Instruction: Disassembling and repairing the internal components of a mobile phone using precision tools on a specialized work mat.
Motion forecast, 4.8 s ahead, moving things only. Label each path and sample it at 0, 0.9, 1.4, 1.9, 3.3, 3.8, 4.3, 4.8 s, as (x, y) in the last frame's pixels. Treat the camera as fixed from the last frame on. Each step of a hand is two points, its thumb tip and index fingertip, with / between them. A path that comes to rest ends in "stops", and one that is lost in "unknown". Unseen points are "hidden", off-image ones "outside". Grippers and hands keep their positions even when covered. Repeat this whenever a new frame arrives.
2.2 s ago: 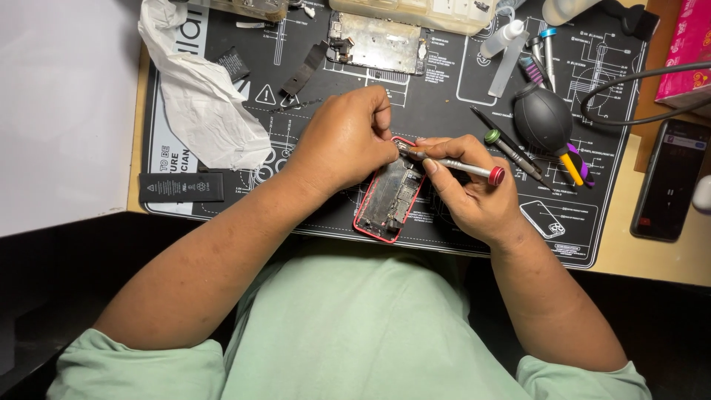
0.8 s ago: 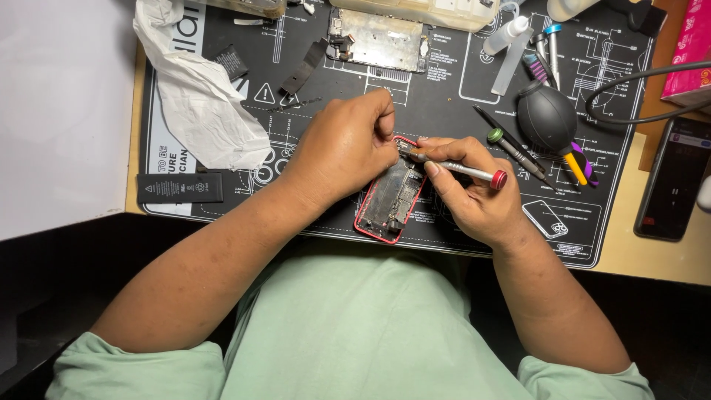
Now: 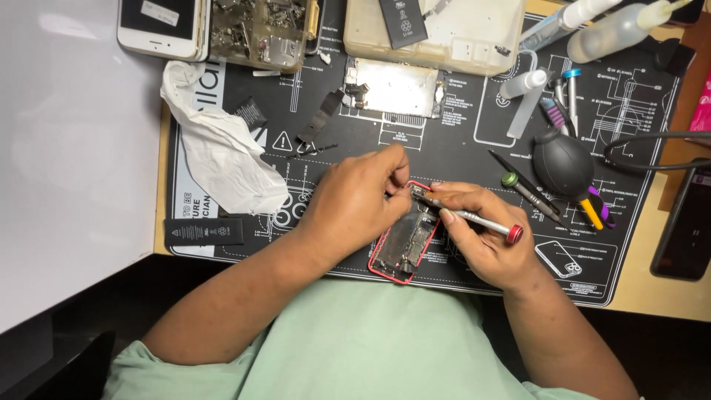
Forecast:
silver precision screwdriver with red cap: (475, 219) (476, 221) (498, 207) (565, 180) (412, 191) (439, 171) (407, 165) (408, 163)
left hand: (402, 189)/(396, 185) (401, 188)/(397, 188) (402, 193)/(410, 188) (401, 200)/(401, 198) (312, 164)/(313, 170) (316, 167)/(317, 173) (319, 171)/(321, 175) (320, 172)/(322, 176)
right hand: (442, 212)/(442, 207) (442, 213)/(444, 209) (463, 205)/(470, 193) (526, 178)/(539, 166) (389, 192)/(386, 181) (417, 173)/(417, 159) (388, 169)/(387, 153) (390, 168)/(388, 153)

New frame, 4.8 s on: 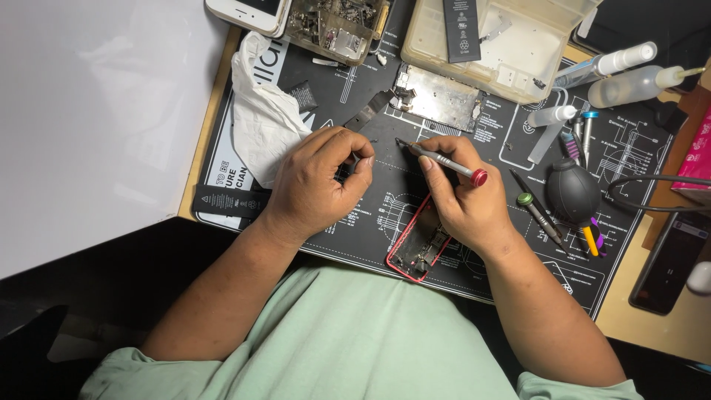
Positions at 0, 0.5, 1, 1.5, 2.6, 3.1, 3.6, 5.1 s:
silver precision screwdriver with red cap: (446, 162) (476, 175) (460, 195) (459, 195) (508, 124) (497, 122) (506, 125) (576, 222)
left hand: (365, 156)/(368, 160) (371, 160)/(371, 162) (387, 178)/(383, 169) (389, 177)/(387, 174) (371, 155)/(376, 151) (376, 154)/(373, 151) (379, 158)/(378, 156) (420, 153)/(432, 144)
right hand: (429, 164)/(427, 151) (450, 172)/(449, 157) (438, 196)/(434, 184) (435, 196)/(429, 183) (490, 121)/(490, 112) (482, 121)/(481, 111) (491, 122)/(489, 111) (549, 213)/(553, 203)

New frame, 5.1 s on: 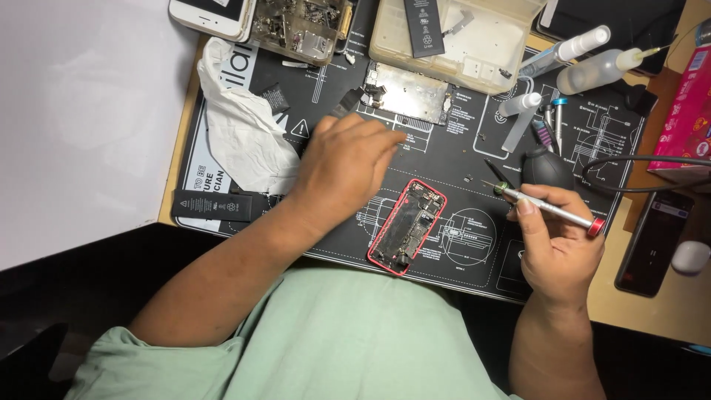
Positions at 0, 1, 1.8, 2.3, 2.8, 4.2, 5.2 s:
silver precision screwdriver with red cap: (550, 208) (481, 196) (467, 213) (567, 183) (547, 188) (581, 188) (489, 141)
left hand: (395, 148)/(406, 138) (399, 207)/(404, 204) (355, 152)/(358, 154) (372, 160)/(381, 158) (400, 160)/(413, 154) (361, 158)/(375, 155) (377, 159)/(385, 162)
right hand: (524, 200)/(528, 190) (477, 185)/(476, 181) (464, 200)/(465, 197) (594, 172)/(562, 173) (570, 177)/(539, 169) (564, 181)/(542, 180) (493, 145)/(490, 136)

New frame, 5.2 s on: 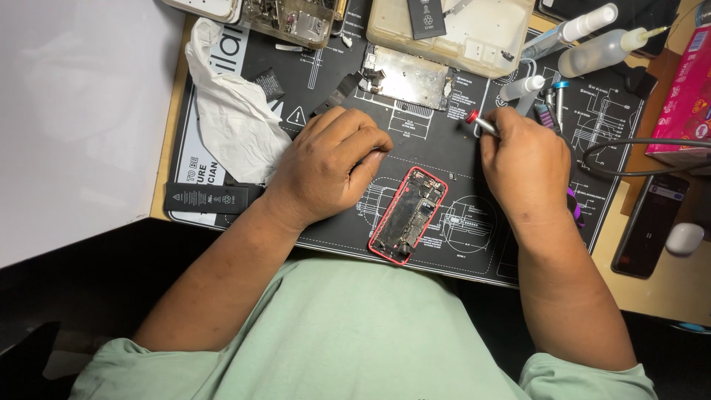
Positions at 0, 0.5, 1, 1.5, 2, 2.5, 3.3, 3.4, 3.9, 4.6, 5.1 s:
silver precision screwdriver with red cap: (489, 128) (483, 169) (496, 178) (495, 180) (498, 184) (486, 190) (479, 189) (478, 188) (475, 177) (447, 171) (442, 173)
tiny metal phone bracket: (453, 176) (455, 181) (456, 187) (456, 194) (458, 196) (445, 191) (437, 185) (436, 186) (439, 187) hidden hidden
left hand: (378, 148)/(386, 151) (380, 152)/(387, 155) (447, 197)/(453, 181) (449, 195)/(446, 197) (449, 196)/(453, 204) (434, 187)/(433, 191) (426, 187)/(428, 190) (426, 187)/(428, 190) (430, 187)/(430, 191) (401, 181)/(401, 181) (403, 192)/(396, 195)
right hand: (493, 131)/(490, 122) (465, 159)/(459, 163) (460, 188)/(448, 190) (463, 198)/(445, 198) (467, 199)/(445, 196) (452, 191)/(443, 183) (444, 179)/(440, 177) (444, 178)/(439, 180) (451, 178)/(450, 187) (432, 181)/(437, 191) (432, 180)/(429, 185)

